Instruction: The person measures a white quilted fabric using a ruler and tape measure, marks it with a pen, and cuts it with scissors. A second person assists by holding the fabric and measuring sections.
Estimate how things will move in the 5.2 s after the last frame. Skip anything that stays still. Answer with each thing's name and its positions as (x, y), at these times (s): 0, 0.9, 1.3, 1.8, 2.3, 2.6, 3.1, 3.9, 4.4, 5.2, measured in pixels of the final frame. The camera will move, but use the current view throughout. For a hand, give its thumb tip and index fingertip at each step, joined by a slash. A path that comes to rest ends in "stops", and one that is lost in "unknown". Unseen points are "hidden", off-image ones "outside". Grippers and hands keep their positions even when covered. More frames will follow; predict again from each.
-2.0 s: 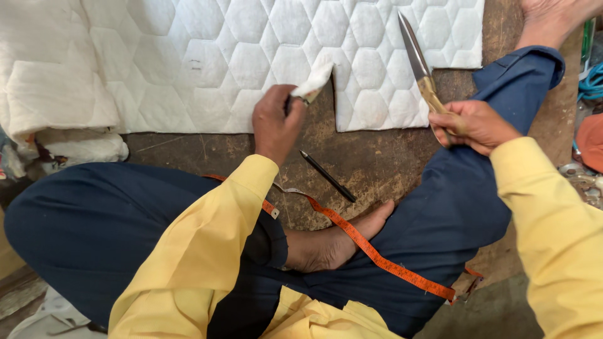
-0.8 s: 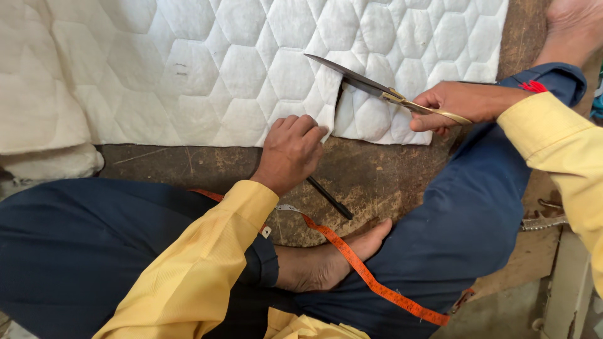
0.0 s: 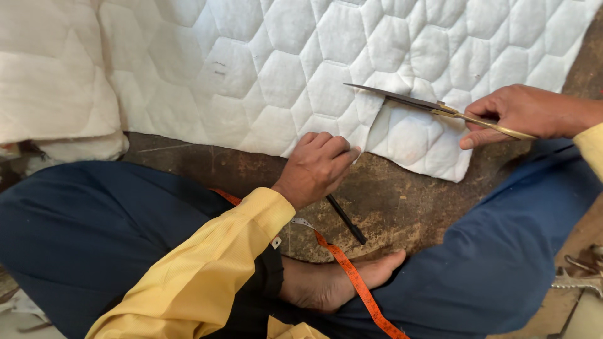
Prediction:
brass-handled tailor scissors: (438, 108) (442, 108) (434, 108) (430, 107) (424, 108) (426, 104) (409, 105) (391, 104) (385, 101) (355, 97)
white quilted fabric with floral backing: (292, 75) (290, 72) (287, 83) (285, 84) (288, 85) (287, 85) (288, 84) (284, 84) (281, 85) (279, 82)
right hand: (458, 148)/(492, 137) (465, 149)/(491, 131) (467, 150)/(490, 128) (454, 154)/(483, 132) (448, 152)/(482, 133) (453, 147)/(485, 130) (438, 149)/(469, 130) (413, 153)/(444, 128) (404, 147)/(442, 123) (375, 144)/(411, 119)

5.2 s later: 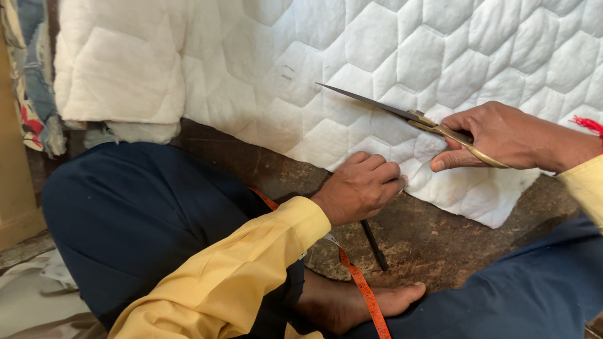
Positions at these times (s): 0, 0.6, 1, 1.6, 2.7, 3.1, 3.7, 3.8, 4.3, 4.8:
brass-handled tailor scissors: (416, 119) (410, 118) (376, 109) (375, 107) (413, 285) (415, 261) (412, 260) (419, 271) stops
white quilted fabric with floral backing: (344, 87) (346, 87) (345, 83) (344, 84) (399, 97) (360, 68) (362, 79) (357, 85) (353, 69) (374, 74)
left hand: (392, 194)/(402, 183) (392, 196)/(402, 185) (391, 196)/(401, 185) (393, 196)/(403, 186) (159, 64)/(140, 11) (111, 72)/(109, 56) (238, 158)/(267, 128) (244, 168)/(274, 140) (251, 157)/(261, 127) (242, 191)/(243, 177)
right hand: (426, 172)/(468, 154) (426, 165)/(451, 152) (397, 162)/(437, 144) (401, 158)/(426, 140) (399, 271)/(423, 267) (430, 251)/(431, 236) (421, 252)/(431, 239) (436, 238)/(447, 230) (492, 183)/(505, 186) (498, 181)/(509, 180)

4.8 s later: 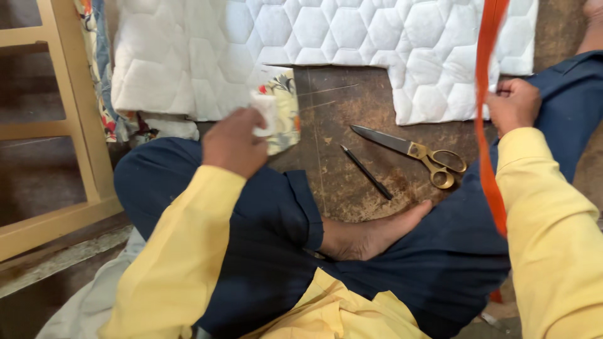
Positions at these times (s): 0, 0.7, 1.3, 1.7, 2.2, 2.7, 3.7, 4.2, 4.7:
white quilted fabric with floral backing: (325, 40) (336, 41) (320, 18) (320, 21) (325, 21) (309, 32) stops
left hand: (264, 139)/(262, 127) (156, 101)/(136, 49) (290, 114)/(263, 76) (296, 125)/(292, 80) (309, 121)/(305, 86) (232, 108)/(250, 81) (301, 103)/(296, 76) (284, 106)/(280, 92) (283, 103)/(282, 91)
right hand: (480, 95)/(490, 91) (478, 104)/(494, 93) (432, 150)/(498, 123) (342, 59)/(316, 78) (358, 56)/(356, 59) (400, 113)/(426, 79) (413, 113)/(444, 78) stops

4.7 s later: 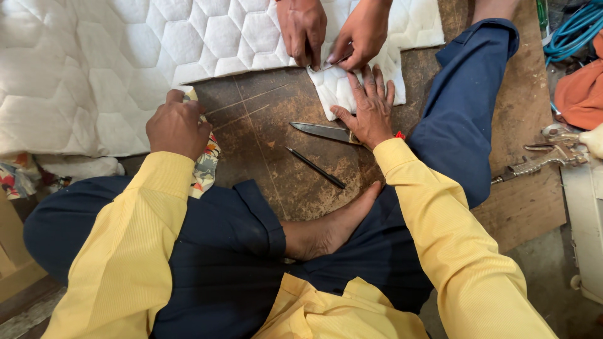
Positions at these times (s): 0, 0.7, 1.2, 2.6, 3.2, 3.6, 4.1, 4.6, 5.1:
left hand: (205, 126)/(201, 114) (204, 123)/(202, 96) (200, 121)/(203, 102) (197, 124)/(196, 104) (203, 128)/(201, 106) (202, 123)/(201, 98) (200, 127)/(200, 99) (200, 128)/(201, 99) (203, 123)/(205, 94)
right hand: (331, 109)/(349, 70) (331, 108)/(350, 68) (330, 110)/(347, 74) (333, 112)/(349, 77) (350, 113)/(365, 81) (356, 149)/(366, 128) (368, 136)/(374, 124) (367, 134)/(375, 119) (367, 139)/(374, 127)

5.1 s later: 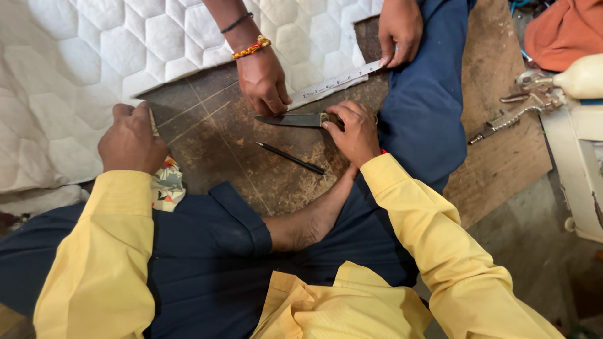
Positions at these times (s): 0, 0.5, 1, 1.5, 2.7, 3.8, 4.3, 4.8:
brass-handled tailor scissors: (320, 121) (320, 121) (320, 121) (320, 121) (320, 121) (320, 121) (320, 121) (297, 154)
white quilted fabric with floral backing: (160, 52) (160, 52) (160, 52) (160, 52) (183, 43) (156, 59) stops
left hand: (152, 139)/(147, 109) (151, 139)/(147, 107) (155, 140)/(143, 109) (183, 122)/(170, 97) (277, 111)/(284, 102) (320, 100)/(285, 59) (297, 117)/(257, 74) (174, 167)/(153, 139)
right hand: (326, 125)/(330, 111) (326, 128)/(331, 111) (323, 130)/(328, 112) (331, 117)/(340, 115) (361, 66)/(368, 65) (336, 50)/(354, 16) (319, 74)/(338, 36) (317, 157)/(305, 137)

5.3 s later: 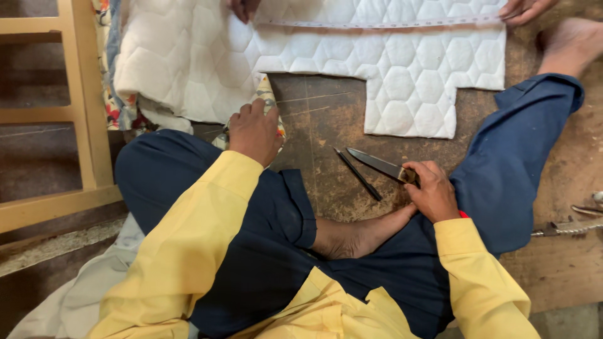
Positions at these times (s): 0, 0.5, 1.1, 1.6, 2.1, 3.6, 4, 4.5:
left hand: (279, 140)/(271, 116) (281, 140)/(276, 107) (281, 141)/(277, 110) (284, 141)/(279, 108) (286, 141)/(281, 105) (284, 143)/(276, 108) stops
right hand: (407, 184)/(405, 163) (409, 183)/(414, 163) (407, 186)/(412, 166) (408, 183)/(414, 165) stops

